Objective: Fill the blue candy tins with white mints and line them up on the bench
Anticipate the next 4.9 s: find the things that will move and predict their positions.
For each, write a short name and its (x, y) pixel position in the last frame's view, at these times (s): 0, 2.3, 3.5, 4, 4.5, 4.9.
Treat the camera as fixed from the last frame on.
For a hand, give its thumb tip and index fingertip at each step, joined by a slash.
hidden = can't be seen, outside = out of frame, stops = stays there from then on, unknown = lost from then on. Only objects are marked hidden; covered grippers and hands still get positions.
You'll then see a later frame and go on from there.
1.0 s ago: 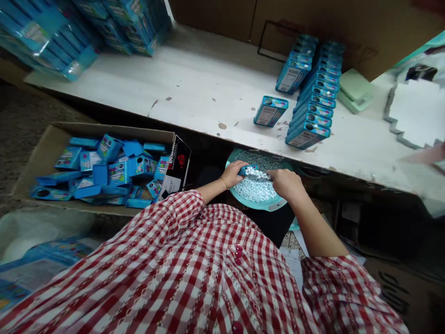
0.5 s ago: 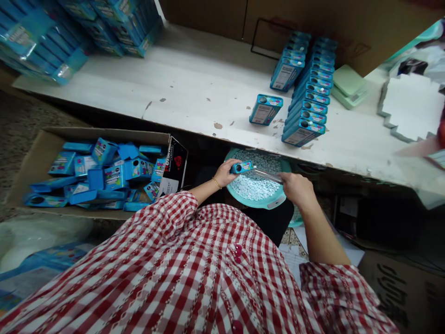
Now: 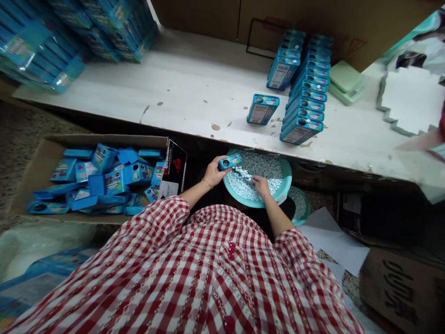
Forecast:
metal scoop: hidden hidden (243, 181) (246, 180) (253, 183) (253, 179)
blue candy tin: (230, 162) (277, 93) stops
blue candy tin: hidden hidden hidden hidden (163, 168) (161, 157)
left hand: (231, 168)/(228, 158) (247, 105)/(246, 87) (155, 229)/(162, 234) (146, 192)/(146, 185) (169, 172)/(166, 167) (163, 165)/(152, 150)

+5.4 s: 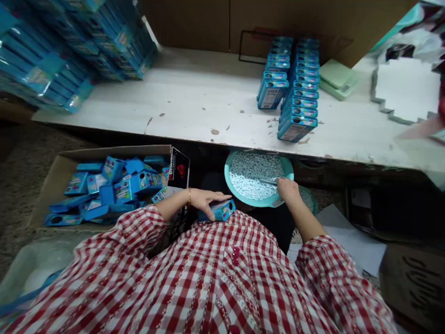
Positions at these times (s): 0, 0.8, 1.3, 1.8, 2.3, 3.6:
metal scoop: (268, 181) (258, 172) (260, 173) (272, 175) (247, 176) (250, 176)
blue candy tin: (220, 211) (236, 170) (249, 172) (244, 169) (230, 163) (232, 163)
left hand: (213, 223)/(231, 203) (237, 178)/(233, 167) (245, 177)/(248, 168) (242, 174)/(241, 165) (232, 169)/(227, 161) (233, 170)/(228, 162)
right hand: (279, 184)/(275, 184) (269, 178)/(261, 175) (274, 176)/(266, 176) (286, 180)/(278, 179) (256, 181)/(250, 180) (253, 181)/(247, 180)

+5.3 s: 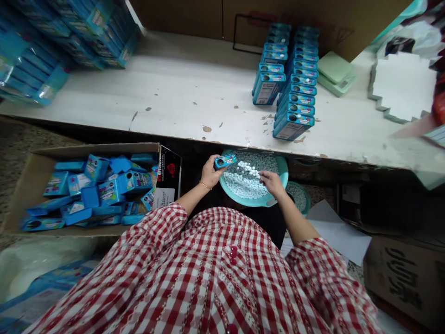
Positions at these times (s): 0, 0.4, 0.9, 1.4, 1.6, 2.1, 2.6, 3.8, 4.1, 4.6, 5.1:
metal scoop: hidden (250, 170) (269, 169) (263, 179) (261, 183) (253, 181) (257, 183) (241, 173) (257, 168) (254, 174) (249, 181)
blue candy tin: (225, 161) (239, 168) (236, 166) (270, 99) stops
blue candy tin: (143, 158) (143, 158) (143, 158) (143, 158) (143, 158) (143, 157) (143, 155) (210, 207) (226, 179) (246, 173) (229, 169)
left hand: (227, 168)/(222, 159) (236, 173)/(237, 164) (235, 172)/(232, 161) (267, 109)/(259, 88) (248, 106)/(241, 87) (154, 169)/(144, 158) (143, 155)/(135, 147) (207, 218)/(213, 201) (225, 185)/(221, 175) (244, 180)/(244, 170) (229, 174)/(225, 165)

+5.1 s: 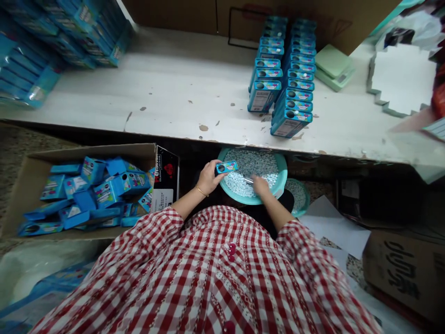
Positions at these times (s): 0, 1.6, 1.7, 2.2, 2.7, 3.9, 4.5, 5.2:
metal scoop: (248, 179) hidden (249, 173) (252, 166) (262, 169) (248, 168) (243, 175) (249, 169)
blue candy tin: (227, 168) (221, 165) (219, 164) (238, 165) (238, 164) (240, 169) (224, 164) (239, 168)
left hand: (227, 173)/(223, 164) (222, 169)/(217, 161) (220, 169)/(216, 161) (235, 169)/(235, 161) (237, 170)/(235, 161) (236, 174)/(237, 165) (225, 169)/(220, 161) (237, 173)/(236, 164)

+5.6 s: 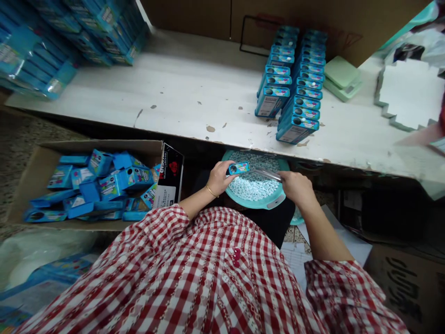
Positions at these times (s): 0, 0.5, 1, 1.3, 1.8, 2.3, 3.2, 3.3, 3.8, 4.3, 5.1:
metal scoop: (269, 174) (253, 188) (252, 184) (251, 185) (251, 186) (256, 182) (247, 176) (244, 171) (258, 173) (271, 176) (257, 170)
blue candy tin: (238, 169) (268, 114) (269, 111) stops
blue candy tin: hidden hidden hidden (160, 173) (158, 171) (194, 181) (204, 183) (214, 175) (246, 171) (239, 167) (237, 167)
left hand: (237, 175)/(235, 165) (266, 116)/(263, 103) (165, 138)/(159, 128) (158, 177)/(151, 163) (158, 170)/(152, 166) (194, 180)/(189, 160) (204, 188)/(201, 176) (213, 182)/(210, 168) (243, 176)/(245, 166) (237, 173)/(237, 163) (234, 173)/(235, 163)
right hand: (284, 180)/(275, 176) (265, 194)/(257, 190) (260, 190)/(257, 186) (259, 190)/(256, 188) (259, 191)/(256, 189) (264, 188)/(260, 186) (247, 177)/(244, 174) (252, 177)/(247, 174) (275, 179)/(267, 179) (285, 183)/(278, 182) (270, 177)/(262, 175)

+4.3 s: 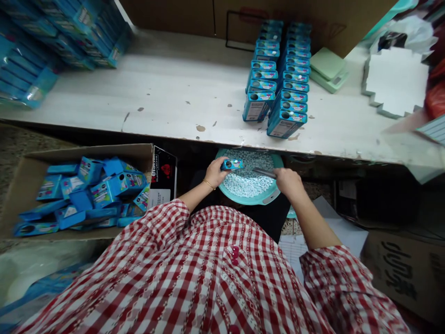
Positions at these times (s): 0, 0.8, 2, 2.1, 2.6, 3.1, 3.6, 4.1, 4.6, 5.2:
metal scoop: (265, 172) (250, 167) (242, 167) (246, 166) (245, 170) (244, 178) (251, 171) (246, 170) (274, 176) (257, 177)
blue candy tin: (232, 165) (230, 165) (218, 162) (220, 162) (235, 171) (222, 163) (223, 163) (235, 170) (251, 131) (261, 115)
left hand: (231, 171)/(230, 161) (227, 171)/(228, 161) (218, 168)/(213, 158) (221, 168)/(217, 159) (233, 175)/(235, 166) (221, 169)/(218, 160) (222, 169)/(220, 160) (231, 175)/(233, 165) (249, 137)/(245, 124) (146, 144)/(139, 135)
right hand: (278, 177)/(272, 177) (263, 172)/(255, 171) (250, 174)/(246, 171) (256, 173)/(250, 170) (259, 171)/(255, 173) (250, 180)/(245, 178) (262, 178)/(254, 175) (260, 173)/(254, 175) (288, 186)/(280, 180) (264, 184)/(261, 179)

